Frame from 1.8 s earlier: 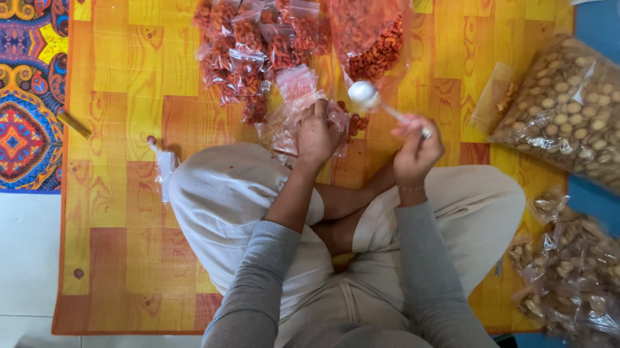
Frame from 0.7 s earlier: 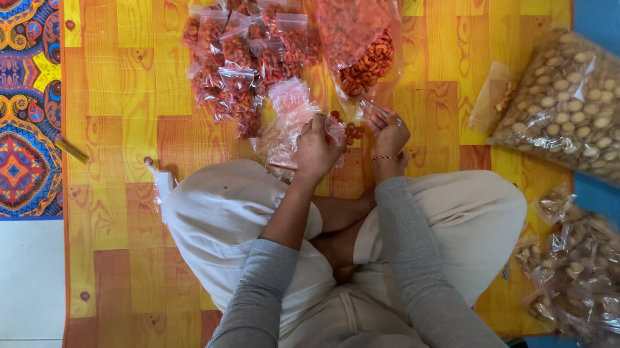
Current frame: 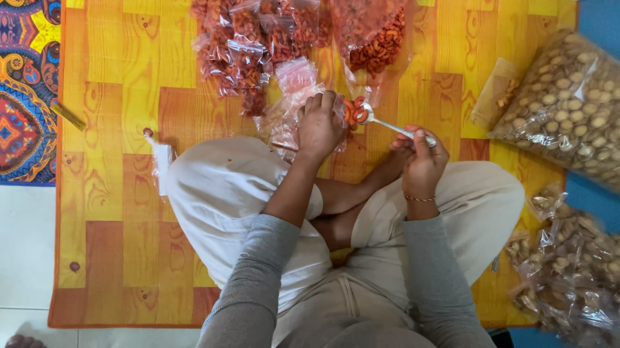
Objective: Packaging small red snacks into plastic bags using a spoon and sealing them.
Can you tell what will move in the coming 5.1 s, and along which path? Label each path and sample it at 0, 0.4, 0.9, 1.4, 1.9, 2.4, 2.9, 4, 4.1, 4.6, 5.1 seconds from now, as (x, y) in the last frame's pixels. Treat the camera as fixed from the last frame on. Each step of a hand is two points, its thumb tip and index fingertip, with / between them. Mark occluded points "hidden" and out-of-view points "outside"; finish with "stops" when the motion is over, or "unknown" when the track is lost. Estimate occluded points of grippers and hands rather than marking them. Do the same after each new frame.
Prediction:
metal spoon: (385, 124) (368, 128) (390, 103) (402, 82) (395, 80) (384, 86) (389, 95) (371, 92) (379, 94) (377, 113) (381, 104)
left hand: (343, 119)/(335, 101) (353, 124)/(340, 105) (352, 118)/(334, 97) (356, 123)/(339, 103) (356, 125)/(338, 103) (356, 127)/(339, 104) (353, 128)/(336, 105) (353, 128)/(335, 106) (351, 127)/(334, 105) (341, 122)/(326, 102) (343, 125)/(329, 106)
right hand: (422, 131)/(412, 127) (390, 136)/(383, 132) (423, 125)/(414, 117) (409, 92)/(408, 86) (400, 91)/(400, 85) (401, 100)/(394, 95) (405, 104)/(400, 101) (396, 108)/(389, 103) (405, 108)/(396, 103) (411, 111)/(401, 111) (407, 119)/(399, 119)

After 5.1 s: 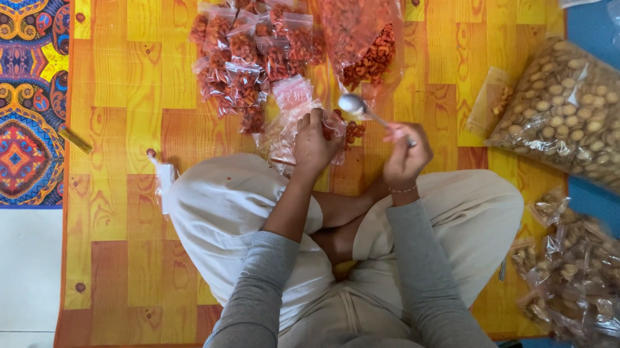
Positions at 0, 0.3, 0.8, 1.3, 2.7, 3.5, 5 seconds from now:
metal spoon: (374, 117) (381, 108) (370, 102) (366, 103) (382, 111) (369, 105) (366, 128)
right hand: (400, 130)/(393, 130) (397, 114)/(390, 113) (388, 112)/(385, 109) (385, 113)/(380, 110) (395, 122)/(393, 118) (386, 116)/(382, 113) (386, 152)/(385, 144)

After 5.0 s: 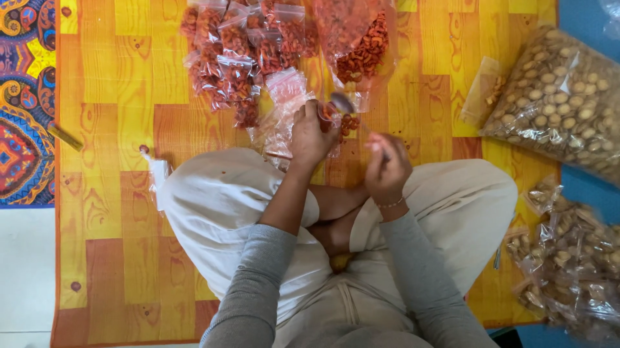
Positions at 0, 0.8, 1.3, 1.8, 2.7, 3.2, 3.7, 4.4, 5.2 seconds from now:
metal spoon: (358, 118) (358, 86) stops
small clear zip bag: (328, 116) (360, 112) (360, 97) (354, 94) (363, 93) (361, 95) (361, 92) (357, 97) (357, 107)
left hand: (337, 128)/(320, 111) (374, 128)/(377, 108) (353, 100)/(358, 90) (345, 90)/(352, 82) (365, 128)/(367, 109) (362, 114)/(367, 105) (359, 111)/(365, 98) (360, 96)/(362, 92) (359, 98)/(360, 96)
right hand: (379, 142)/(378, 133) (376, 105)/(367, 90) (375, 88)/(376, 91) (366, 88)/(366, 94) (385, 80)/(385, 83) (375, 91)/(379, 91) (377, 89)/(378, 87) (368, 92)/(367, 83) (364, 95)/(364, 97)

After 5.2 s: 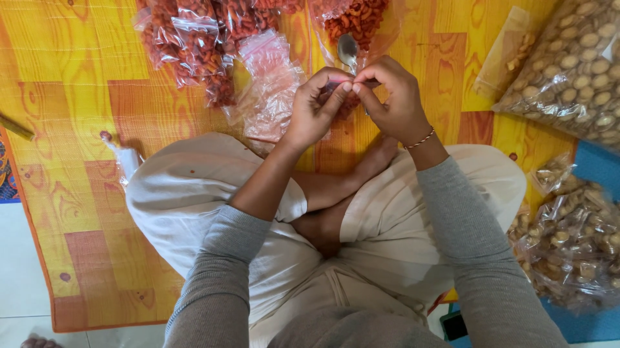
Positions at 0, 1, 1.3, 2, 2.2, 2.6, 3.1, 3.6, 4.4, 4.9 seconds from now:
small clear zip bag: (347, 99) outside hidden hidden hidden hidden hidden hidden hidden hidden
small clear zip bag: hidden (312, 111) (312, 111) (312, 111) (312, 111) (320, 101) (315, 98) (340, 79) (327, 92) (332, 94)
left hand: (349, 86)/(351, 84) outside unknown
right hand: (356, 83)/(356, 86) (357, 82)/(355, 71) (356, 82)/(355, 76) (352, 85)/(364, 87) (349, 103)/(350, 96) (347, 102)/(348, 95) (340, 101)/(339, 94) (341, 95)/(339, 91) (337, 100)/(340, 97) (330, 104)/(334, 88)

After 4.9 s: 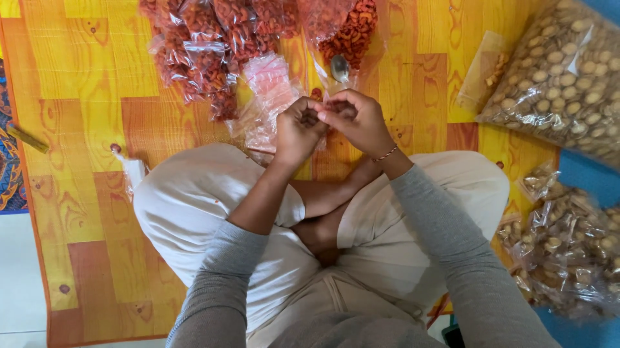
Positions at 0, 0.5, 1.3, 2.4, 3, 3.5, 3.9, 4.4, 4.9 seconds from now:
metal spoon: (343, 79) (343, 79) (343, 79) (348, 56) (364, 77) (378, 95) (370, 128) (367, 112) (360, 101)
left hand: (331, 115)/(325, 112) (340, 130)/(330, 78) (339, 125)/(326, 103) (334, 123)/(316, 106) (337, 122)/(317, 104) (330, 119)/(310, 99) (329, 123)/(311, 103) (329, 126)/(312, 105) (330, 132)/(313, 110)
right hand: (323, 114)/(326, 100) (335, 116)/(333, 109) (334, 108)/(331, 101) (362, 71)/(361, 57) (355, 61)/(348, 49) (409, 95)/(400, 101) (396, 119)/(391, 126) (394, 113)/(386, 111) (383, 106)/(377, 103)

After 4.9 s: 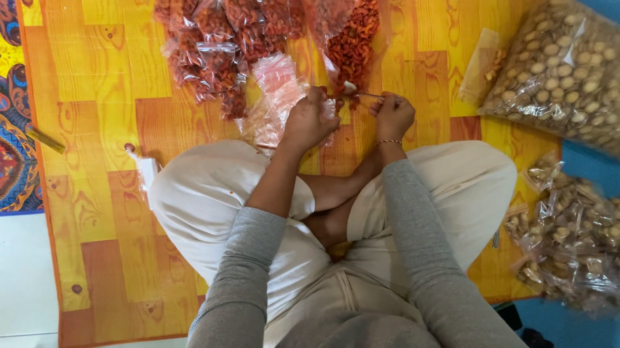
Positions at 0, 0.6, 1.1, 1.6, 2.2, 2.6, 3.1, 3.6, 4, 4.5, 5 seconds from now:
metal spoon: (367, 94) (370, 92) (373, 93) (366, 101) (362, 109) (360, 107) (381, 104) (376, 99) (362, 93) (364, 95) (377, 95)
small clear zip bag: (328, 108) (329, 109) (328, 107) (325, 107) (334, 107) (332, 111) (314, 95) (315, 99) (317, 99) (321, 105) (322, 107)
left hand: (340, 122)/(324, 101) (340, 126)/(323, 103) (337, 120)/(321, 100) (336, 114)/(318, 93) (341, 129)/(333, 87) (338, 122)/(332, 95) (327, 104)/(310, 82) (330, 106)/(313, 84) (329, 109)/(314, 87) (330, 111)/(314, 88) (329, 114)/(314, 90)
right hand: (390, 97)/(384, 95) (393, 95)/(385, 94) (399, 99)/(392, 95) (401, 98)/(392, 97) (385, 103)/(376, 103) (386, 101)/(378, 102) (407, 100)/(402, 101) (400, 100)/(394, 99) (383, 98)/(377, 96) (389, 101)/(382, 98) (413, 94)/(404, 94)

